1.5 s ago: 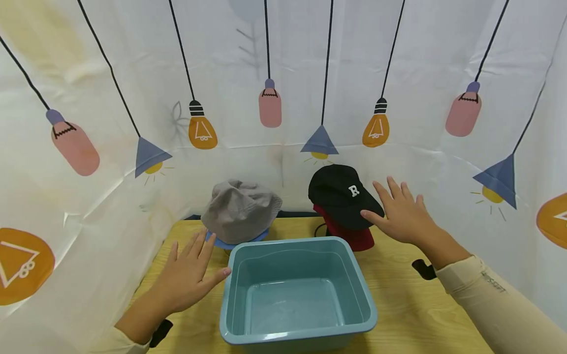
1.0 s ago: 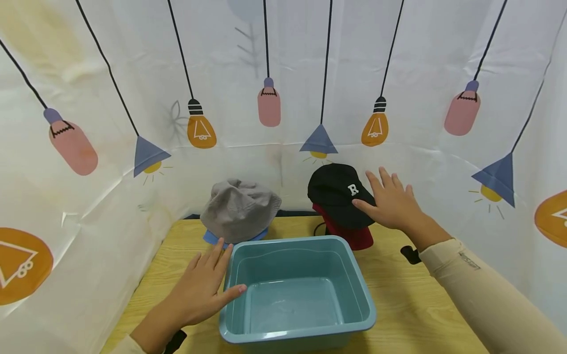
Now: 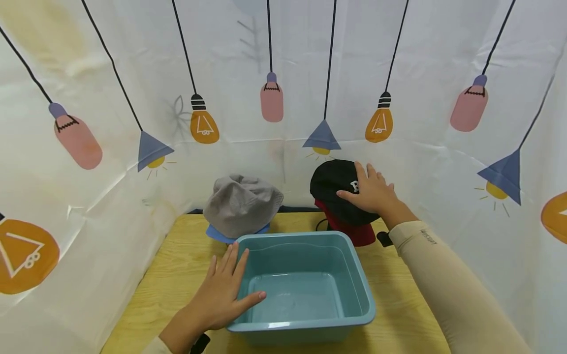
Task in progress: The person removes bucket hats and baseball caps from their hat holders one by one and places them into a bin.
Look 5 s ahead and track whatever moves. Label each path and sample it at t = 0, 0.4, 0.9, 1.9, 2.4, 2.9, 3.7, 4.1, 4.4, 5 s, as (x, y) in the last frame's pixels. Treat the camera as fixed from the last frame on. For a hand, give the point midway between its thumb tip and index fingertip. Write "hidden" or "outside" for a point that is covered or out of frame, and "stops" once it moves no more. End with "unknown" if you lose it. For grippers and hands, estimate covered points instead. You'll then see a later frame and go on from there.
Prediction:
black baseball cap with white R: (341, 190) (341, 190) (341, 190) (341, 189) (341, 186) (344, 181) (350, 169) (350, 167) (348, 169) (345, 171)
right hand: (349, 176) (345, 177) (343, 178) (338, 176) (341, 171) (345, 164) (354, 153) (356, 151) (353, 152) (350, 156)

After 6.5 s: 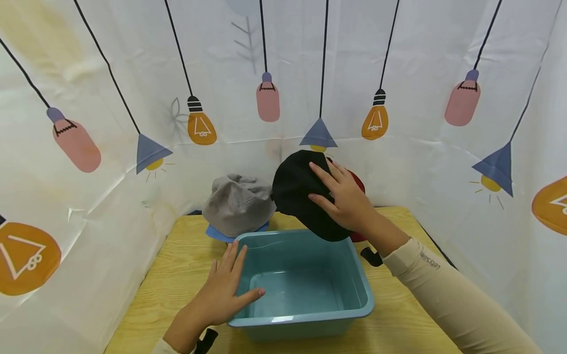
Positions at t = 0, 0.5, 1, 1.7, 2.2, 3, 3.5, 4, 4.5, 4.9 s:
black baseball cap with white R: (310, 193) (306, 207) (299, 226) (297, 249) (292, 269) (293, 282) (289, 287) (289, 289) stops
right hand: (312, 181) (306, 196) (299, 217) (290, 239) (282, 257) (288, 282) (284, 283) (269, 293) (279, 304) (279, 306)

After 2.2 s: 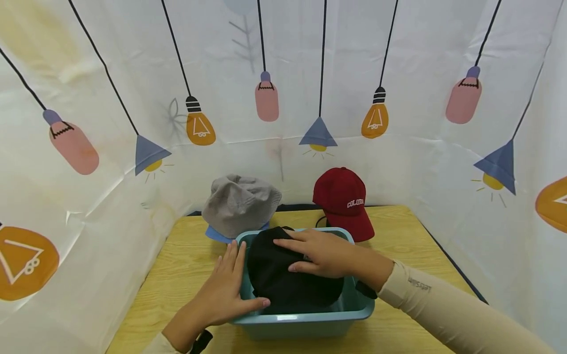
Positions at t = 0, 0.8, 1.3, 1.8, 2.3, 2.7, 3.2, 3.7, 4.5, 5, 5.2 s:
black baseball cap with white R: (292, 270) (294, 284) (289, 289) (289, 291) (290, 293) stops
right hand: (282, 258) (288, 284) (284, 284) (270, 295) (280, 306) (280, 308) (277, 308) (276, 311) (273, 310) stops

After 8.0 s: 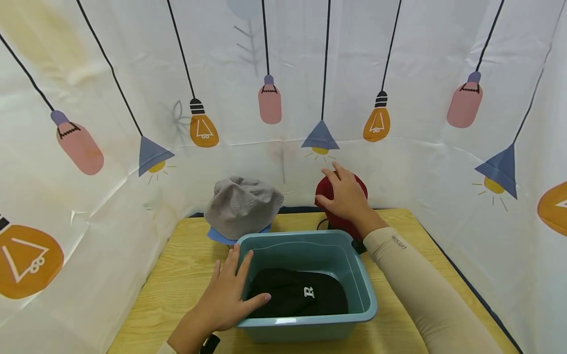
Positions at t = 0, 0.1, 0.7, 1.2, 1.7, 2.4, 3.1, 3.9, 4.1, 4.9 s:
red baseball cap: (344, 204) (344, 204) (344, 204) (344, 204) (341, 203) (343, 202) (347, 193) (348, 183) (349, 180) (347, 175)
right hand: (322, 183) (325, 181) (336, 181) (340, 181) (340, 183) (343, 179) (346, 168) (348, 156) (347, 154) (345, 148)

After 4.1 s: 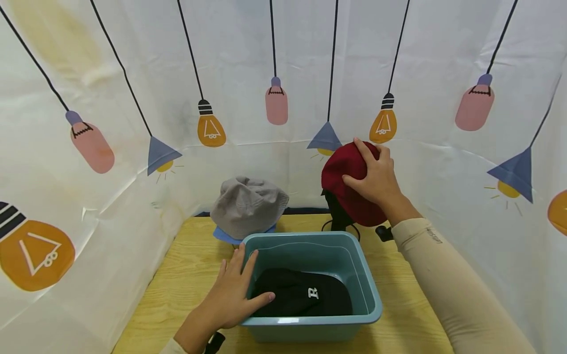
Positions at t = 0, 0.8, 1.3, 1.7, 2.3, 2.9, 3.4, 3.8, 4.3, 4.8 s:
red baseball cap: (354, 182) (351, 177) (340, 184) (331, 195) (323, 215) (314, 243) (307, 265) (305, 277) (301, 282) (302, 288)
right hand: (353, 156) (351, 150) (335, 160) (324, 173) (309, 198) (294, 229) (284, 253) (280, 265) (275, 278) (276, 286)

